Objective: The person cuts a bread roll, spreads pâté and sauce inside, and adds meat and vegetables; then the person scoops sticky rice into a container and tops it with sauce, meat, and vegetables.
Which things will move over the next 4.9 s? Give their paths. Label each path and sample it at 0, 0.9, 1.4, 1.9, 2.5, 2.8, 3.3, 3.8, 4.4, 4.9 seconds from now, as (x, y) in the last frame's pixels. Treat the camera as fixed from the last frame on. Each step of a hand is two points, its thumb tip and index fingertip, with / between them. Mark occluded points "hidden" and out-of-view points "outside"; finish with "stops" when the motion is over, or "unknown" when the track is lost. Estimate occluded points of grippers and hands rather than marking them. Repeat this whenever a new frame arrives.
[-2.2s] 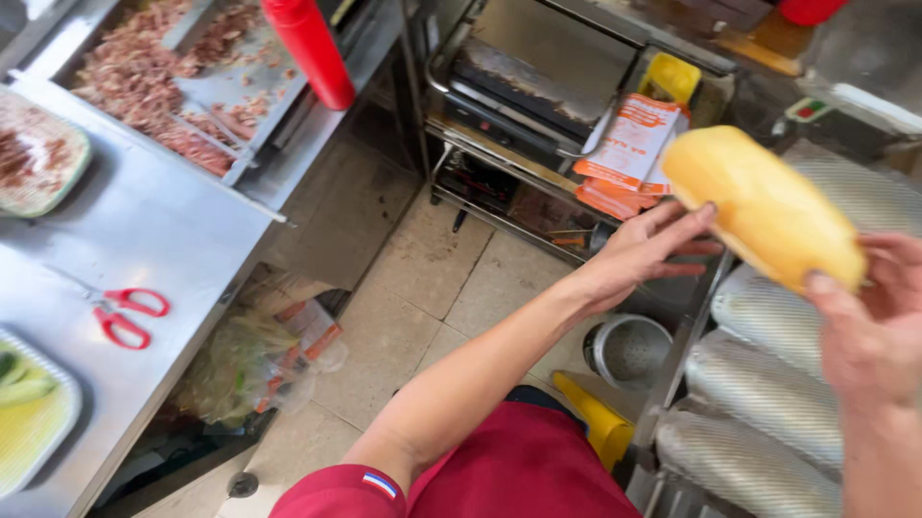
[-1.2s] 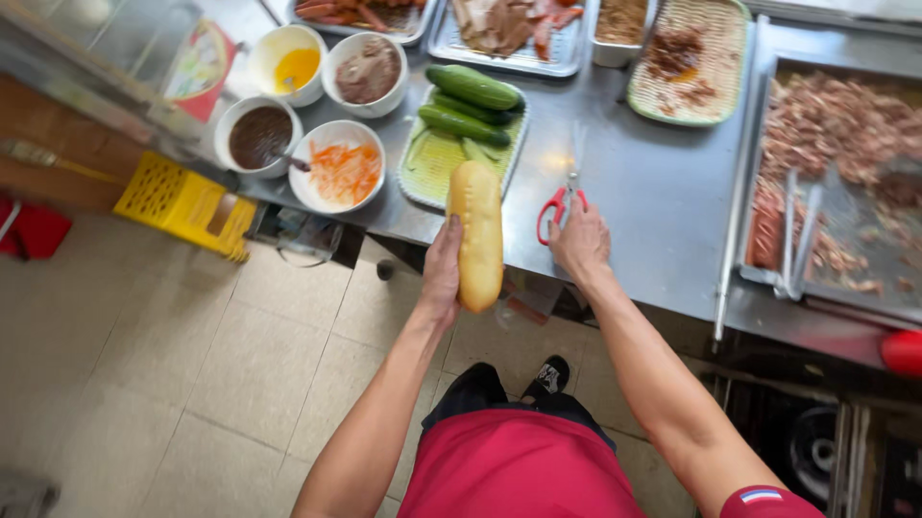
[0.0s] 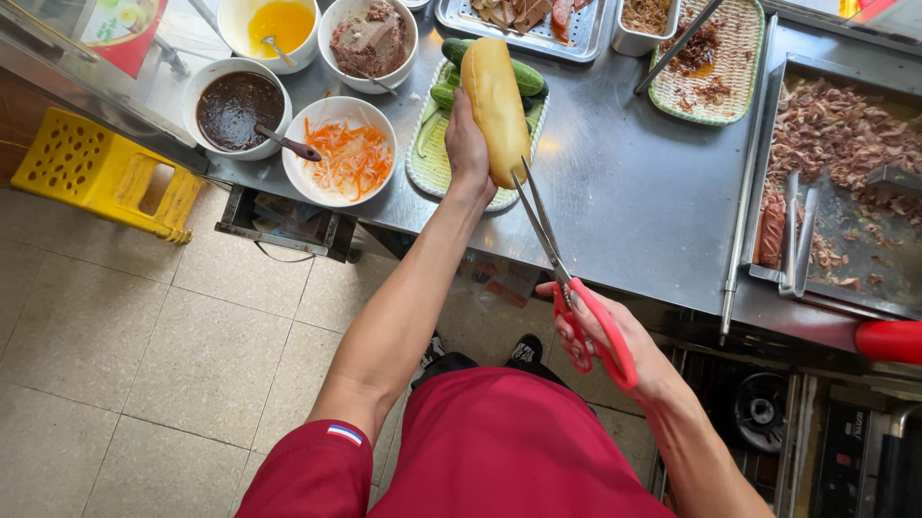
bread roll: (496, 112) (539, 160) (520, 175) (466, 196) (432, 199) (396, 184) (327, 129) (263, 142) (240, 124) (250, 101)
red-handled scissors: (562, 273) (570, 236) (567, 222) (610, 213) (605, 198) stops
small metal spoon: (277, 49) (277, 49) (277, 49) (277, 49) (277, 49) (277, 49) (277, 49) (277, 49) (277, 49) (315, 39)
left hand: (456, 88)/(486, 80) (503, 143)/(526, 137) (483, 164)/(480, 153) (466, 218)/(446, 161) (434, 226)/(399, 163) (356, 200)/(360, 148) (313, 186)/(261, 98) (267, 197)/(236, 160) (290, 182)/(198, 127) (302, 159)/(208, 102)
right hand: (575, 297)/(540, 290) (562, 253)/(538, 255) (571, 236)/(549, 240) (599, 239)/(623, 207) (439, 219)/(453, 124) (439, 188)/(440, 102) (374, 158)/(338, 61) (303, 158)/(267, 73) (330, 94)/(315, 76) (353, 34)/(353, 36)

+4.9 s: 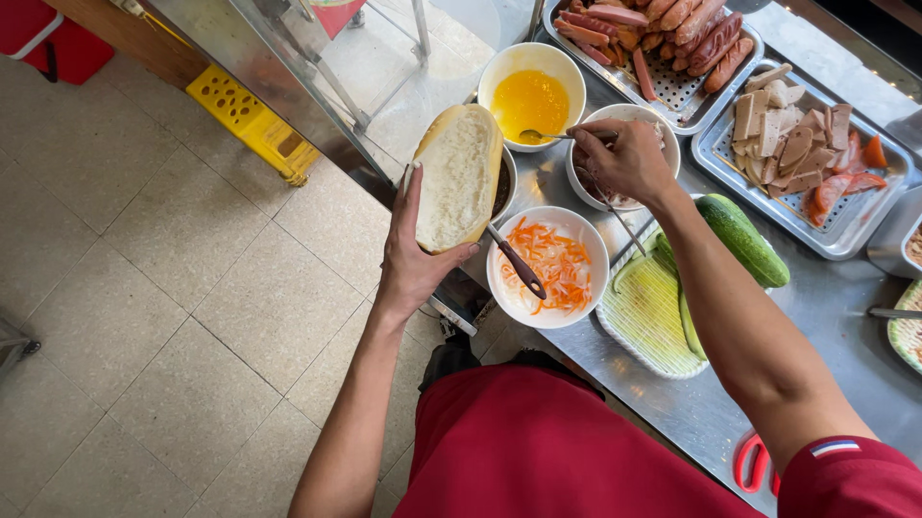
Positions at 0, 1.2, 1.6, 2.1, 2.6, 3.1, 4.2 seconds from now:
bread roll: (458, 177) (495, 132) (493, 136) (490, 149) (509, 159) (513, 162) (598, 131)
small metal spoon: (547, 135) (532, 203) (526, 186) (532, 119) stops
long metal spoon: (622, 223) (622, 223) (622, 223) (618, 207) (613, 193) (615, 200) (622, 168)
left hand: (477, 251)/(419, 165) (509, 222)/(453, 120) (504, 224)/(455, 126) (501, 229)/(456, 139) (521, 238)/(475, 144) (518, 240)/(479, 144) (582, 222)/(563, 109)
right hand: (579, 135)/(575, 131) (602, 234)/(589, 219) (575, 241)/(568, 221) (563, 180)/(582, 142) (616, 222)/(618, 206) (628, 228)/(629, 218) (631, 244)/(637, 217)

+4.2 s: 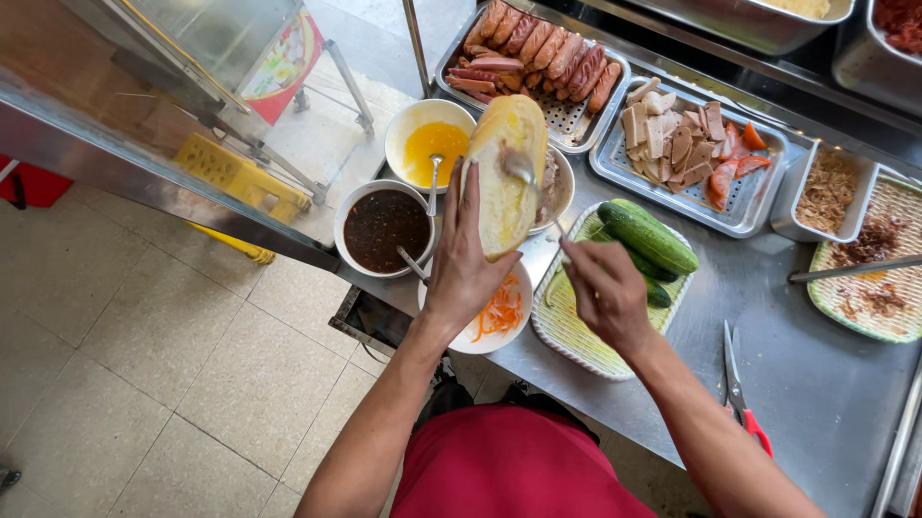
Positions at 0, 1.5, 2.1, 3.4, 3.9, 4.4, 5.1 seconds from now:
bread roll: (507, 173) (506, 178) (508, 188) (791, 352) (748, 338) (570, 284) (513, 287)
long metal spoon: (540, 199) (551, 215) (581, 203) hidden hidden hidden (541, 220)
metal tongs: hidden hidden hidden outside outside (806, 368) (634, 329)
left hand: (518, 253)/(469, 162) (517, 261)/(465, 163) (516, 268)/(475, 182) (763, 428)/(749, 323) (757, 400)/(707, 310) (593, 341)/(530, 281) (545, 348)/(474, 289)
right hand: (565, 264)/(561, 239) (585, 281)/(581, 257) (658, 216)/(640, 210) outside (917, 454)/outside (804, 405)/(817, 383) (644, 349)/(657, 325)

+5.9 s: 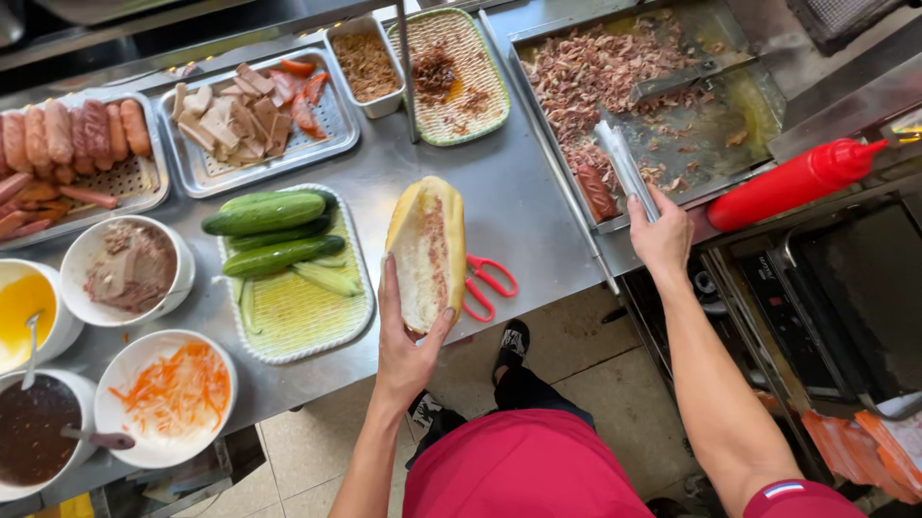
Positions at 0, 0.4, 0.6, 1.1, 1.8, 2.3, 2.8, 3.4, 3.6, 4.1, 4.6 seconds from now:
bread roll: (428, 255) (526, 170) (526, 163) (559, 172) (561, 182) (555, 182) (584, 159) (533, 150) (525, 154) (501, 169) (525, 153)
metal tongs: (627, 170) (597, 130) (620, 128) (612, 156) (612, 156) (612, 156) (612, 156) (612, 156) (612, 156) (612, 128) (620, 130)
red squeeze bottle: (789, 186) (789, 186) (789, 186) (784, 205) (688, 192) (726, 204) (755, 196) (810, 192) (802, 194) stops
left hand: (448, 313)/(385, 257) (549, 228)/(484, 167) (555, 218)/(487, 159) (573, 236)/(522, 162) (577, 250)/(528, 170) (577, 252)/(522, 172) (598, 228)/(542, 146) (552, 200)/(500, 142) (549, 204)/(491, 152) (526, 214)/(468, 162) (547, 200)/(492, 140)
right hand: (627, 198)/(639, 183) (603, 161)/(615, 140) (617, 164)/(627, 141) (801, 236)/(729, 228) (655, 209)/(713, 166) (706, 200)/(786, 163) (808, 203)/(741, 208) (781, 209)/(721, 220) (724, 205)/(700, 202) (620, 168)/(630, 156) (617, 181)/(626, 155)

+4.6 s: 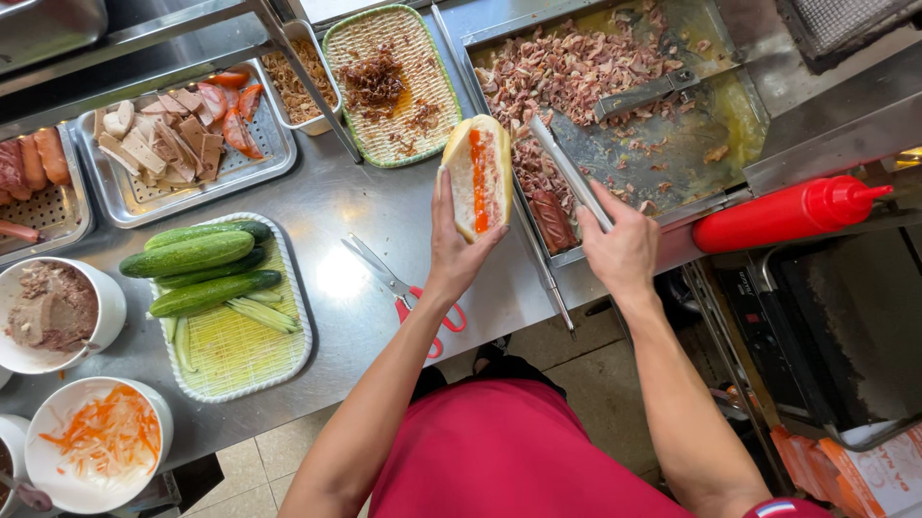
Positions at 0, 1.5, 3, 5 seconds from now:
bread roll: (478, 178) (521, 163) (446, 157) outside
metal tongs: (571, 173) (570, 205) (529, 223) outside
portion of chopped meat: hidden (523, 166) (447, 161) outside
left hand: (504, 229)/(441, 166) (543, 224)/(476, 159) (498, 232)/(398, 166) (12, 329)/outside
right hand: (580, 209)/(591, 178) (593, 249)/(611, 211) (575, 252)/(583, 205) outside

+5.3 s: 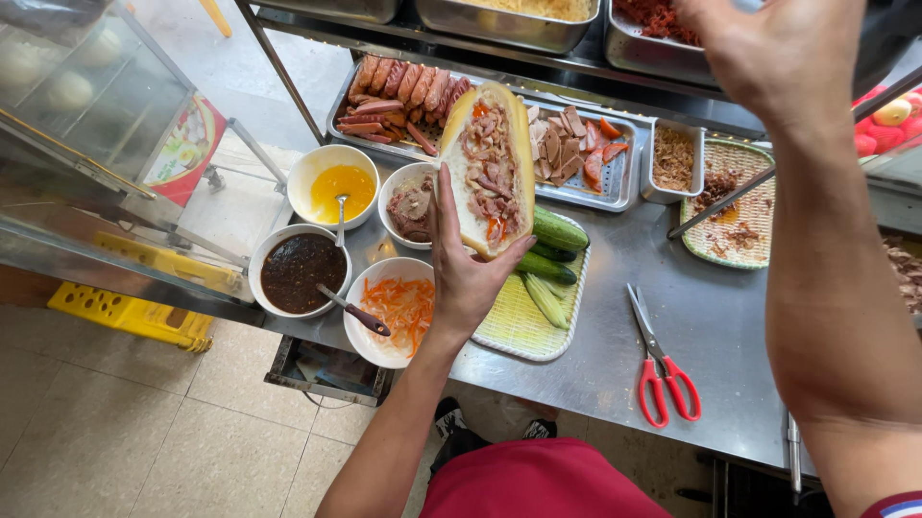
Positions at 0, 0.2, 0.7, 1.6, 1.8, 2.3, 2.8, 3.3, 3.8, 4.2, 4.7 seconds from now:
bread roll: (488, 170) (486, 180) (501, 222) (491, 187) (484, 187) (466, 189) (466, 241) (682, 316) (821, 347) (829, 338) (550, 345)
metal tongs: (681, 12) (710, 17) (618, 206) hidden hidden (596, 256) (570, 275) outside outside outside (661, 325)
portion of chopped meat: (491, 168) (489, 177) (503, 231) (494, 196) (487, 194) (467, 197) (468, 246) (684, 311) (825, 346) (830, 339) (550, 345)
pinch of pale meat floss: hidden hidden (502, 183) (487, 148) (481, 149) (459, 157) (462, 238) (680, 316) (824, 345) (833, 346) (551, 351)
left hand: (531, 241)/(438, 165) (528, 248)/(435, 173) (540, 294)/(450, 220) (534, 256)/(436, 181) (528, 253)/(433, 181) (516, 260)/(416, 196) (515, 308)/(420, 244) (685, 389)/(635, 294) (822, 412)/(775, 318) (826, 409)/(784, 311) (595, 414)/(497, 352)
right hand: (706, 4)/outside (719, 36)/(717, 1) (648, 251)/(660, 213) unknown

